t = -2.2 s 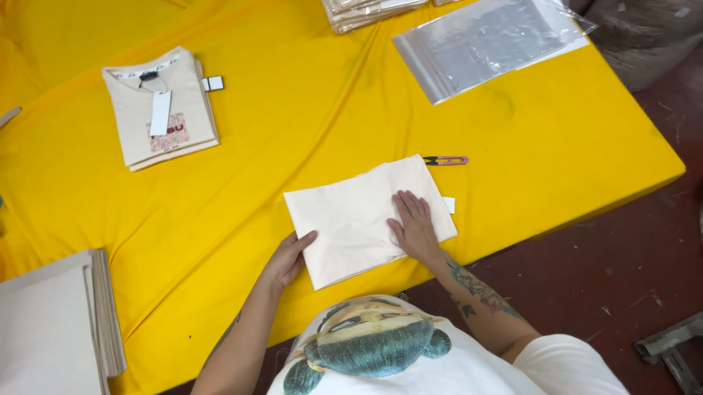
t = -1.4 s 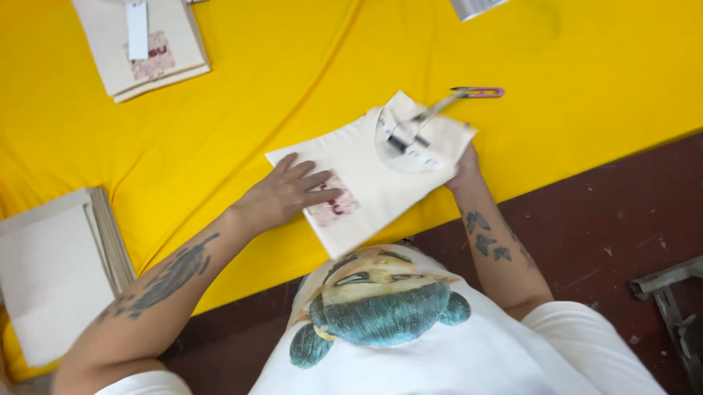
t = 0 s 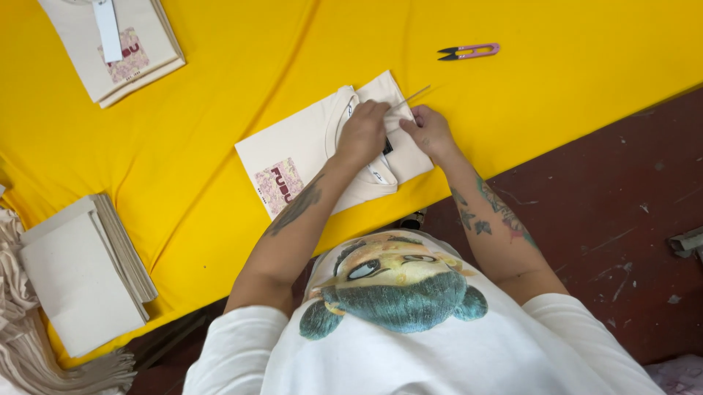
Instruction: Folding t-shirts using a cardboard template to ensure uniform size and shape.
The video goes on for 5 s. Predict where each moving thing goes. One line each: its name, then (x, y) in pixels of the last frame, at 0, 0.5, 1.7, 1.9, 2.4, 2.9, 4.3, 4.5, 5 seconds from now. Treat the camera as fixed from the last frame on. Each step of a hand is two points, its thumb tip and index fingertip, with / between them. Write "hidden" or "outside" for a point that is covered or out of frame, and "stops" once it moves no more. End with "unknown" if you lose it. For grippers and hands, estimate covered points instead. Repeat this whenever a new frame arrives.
cream FUBU t-shirt: (330, 151) (333, 155) (306, 156) (312, 155) (310, 158) (309, 160) (315, 161) stops
left hand: (378, 126)/(387, 111) (351, 135)/(343, 128) (345, 116)/(351, 90) (374, 162)/(381, 154) (378, 176)/(382, 175) (375, 187)/(384, 187) (351, 89)/(357, 84) (343, 87)/(351, 81) (347, 98)/(356, 77)
right hand: (405, 121)/(407, 118) (396, 115)/(401, 115) (365, 138)/(352, 133) (382, 137)/(365, 127) (395, 175)/(394, 166) (380, 182)/(372, 182) (344, 148)/(328, 126) (345, 144)/(332, 123) (347, 144)/(336, 116)

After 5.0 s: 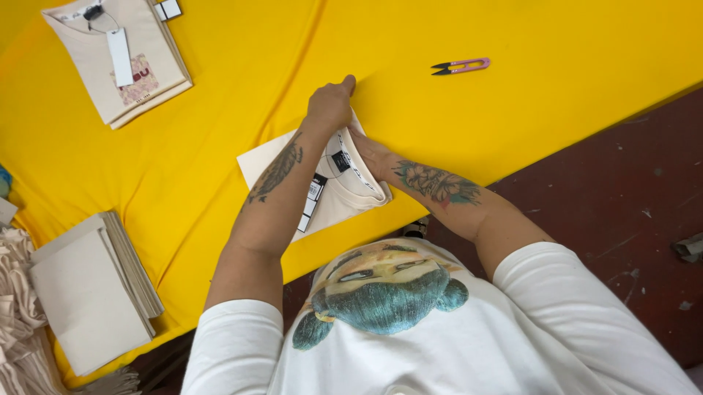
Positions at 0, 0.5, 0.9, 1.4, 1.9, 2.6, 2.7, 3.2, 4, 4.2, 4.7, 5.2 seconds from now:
cream FUBU t-shirt: (316, 173) (317, 167) (308, 165) (307, 169) (319, 168) (344, 142) (345, 142) (345, 144) (346, 148) (353, 149) (347, 143) (218, 130)
left hand: (341, 110)/(349, 90) (362, 122)/(368, 110) (377, 195)/(381, 192) (350, 192)/(345, 171) (302, 223)/(306, 214) (287, 108)/(284, 101) (285, 107)/(285, 101) (296, 103)/(305, 88) (316, 112)/(312, 100) (313, 109)/(312, 102) (314, 152)/(305, 144) (191, 153)/(177, 139)
right hand: (343, 153)/(331, 127) (357, 175)/(344, 162) (376, 188)/(344, 159) (359, 132)/(350, 120) (331, 111)/(338, 104) (311, 214)/(297, 184) (314, 214)/(300, 184) (315, 214)/(301, 185) (336, 107)/(329, 63) (328, 112)/(332, 96) (345, 82)/(350, 73) (297, 71)/(302, 71)

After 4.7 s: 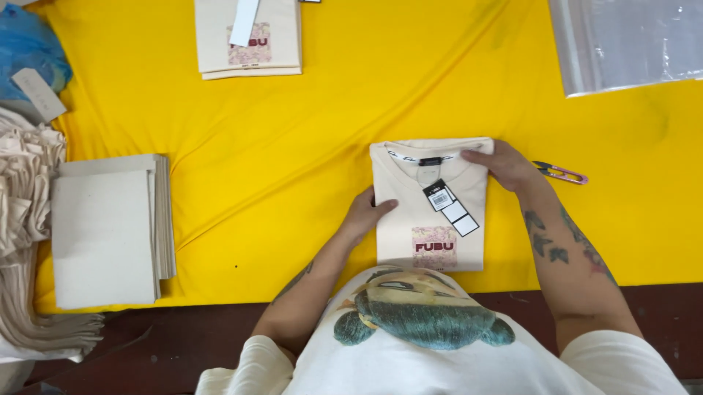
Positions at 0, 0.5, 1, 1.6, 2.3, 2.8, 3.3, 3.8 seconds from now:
cream FUBU t-shirt: (429, 205) (328, 149) outside (236, 26) stops
cream FUBU t-shirt: hidden hidden hidden outside outside outside outside (106, 303)
left hand: (396, 201)/(385, 185) (290, 159)/(277, 135) (211, 14)/outside (149, 59)/(126, 39) outside outside outside (81, 218)/(62, 215)
right hand: (458, 154)/(461, 144) (419, 124)/(419, 123) (380, 174)/(389, 162) (382, 182)/(390, 168) (370, 167)/(373, 160) (343, 191)/(346, 183) (113, 260)/(94, 180) (100, 218)/(76, 185)

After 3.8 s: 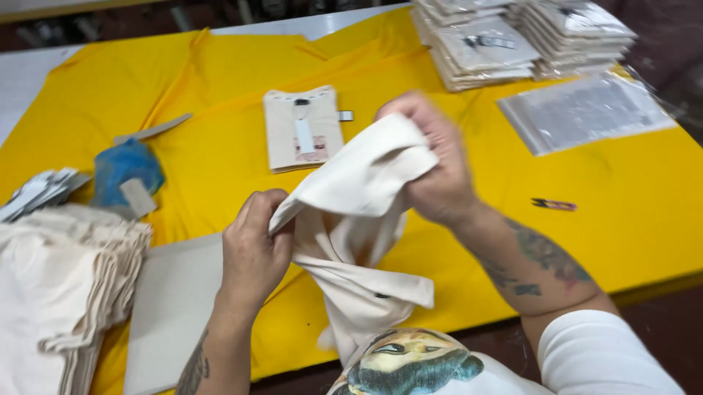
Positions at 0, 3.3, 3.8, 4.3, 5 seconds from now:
cream FUBU t-shirt: (357, 225) (387, 248) (387, 246) (381, 253) (392, 247)
left hand: (285, 212)/(287, 202) (274, 335)/(261, 331) (273, 337)/(262, 332) (268, 342)/(258, 344) (279, 358)/(270, 362)

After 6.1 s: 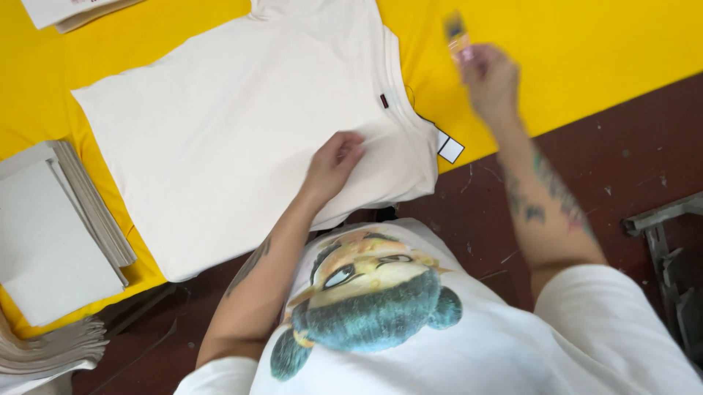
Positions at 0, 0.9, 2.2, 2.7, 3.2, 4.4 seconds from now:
cream FUBU t-shirt: (258, 137) (267, 137) (262, 141) (274, 147) (286, 136) (269, 134)
pink thread snips: (459, 42) (413, 141) (433, 90) (547, 44) stops
grey cardboard sheet: (49, 241) (49, 241) (49, 241) (49, 241) (49, 241) outside
left hand: (364, 148)/(361, 137) (413, 147)/(405, 139) (445, 100)/(434, 85) (219, 143)/(201, 127) (112, 121)/(95, 80) (16, 245)/(22, 235)
right hand: (464, 58)/(463, 59) (429, 160)/(442, 147) (434, 146)/(442, 143) (353, 139)/(356, 104) (304, 54)/(304, 16) (422, 114)/(429, 86)

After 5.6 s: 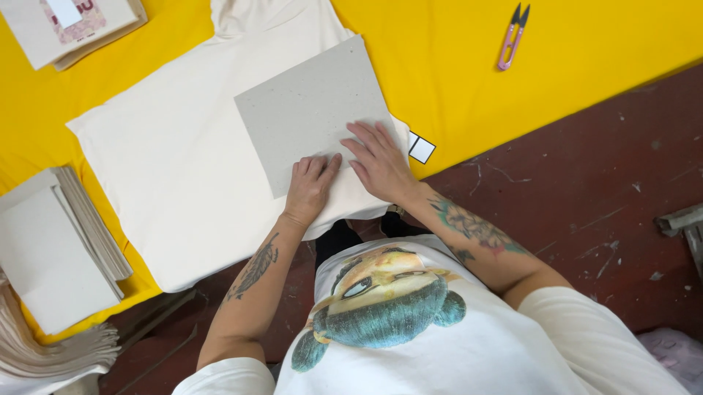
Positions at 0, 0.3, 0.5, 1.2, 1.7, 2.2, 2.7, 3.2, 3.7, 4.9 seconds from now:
cream FUBU t-shirt: (247, 154) (247, 154) (247, 154) (247, 154) (244, 131) (249, 132) (252, 132) (247, 135) (244, 136) (255, 182)
grey cardboard sheet: (314, 116) (316, 117) (316, 116) (314, 110) (325, 112) (326, 113) (328, 114) (325, 115) (324, 115) (307, 143)
left hand: (331, 171)/(339, 158) (329, 170)/(337, 160) (330, 171)/(338, 158) (328, 90)/(327, 86) (343, 42)/(345, 44) (344, 32)/(354, 36) (359, 30)/(365, 29) (349, 47)/(346, 41) (347, 41)/(351, 40) (326, 157)/(333, 149)
right hand: (348, 159)/(340, 140) (332, 154)/(326, 129) (334, 152)/(328, 130) (315, 129)/(320, 103) (319, 129)/(316, 98) (321, 130)/(317, 99) (322, 130)/(318, 100) (322, 131)/(319, 101) (325, 128)/(321, 99) (334, 127)/(319, 105)

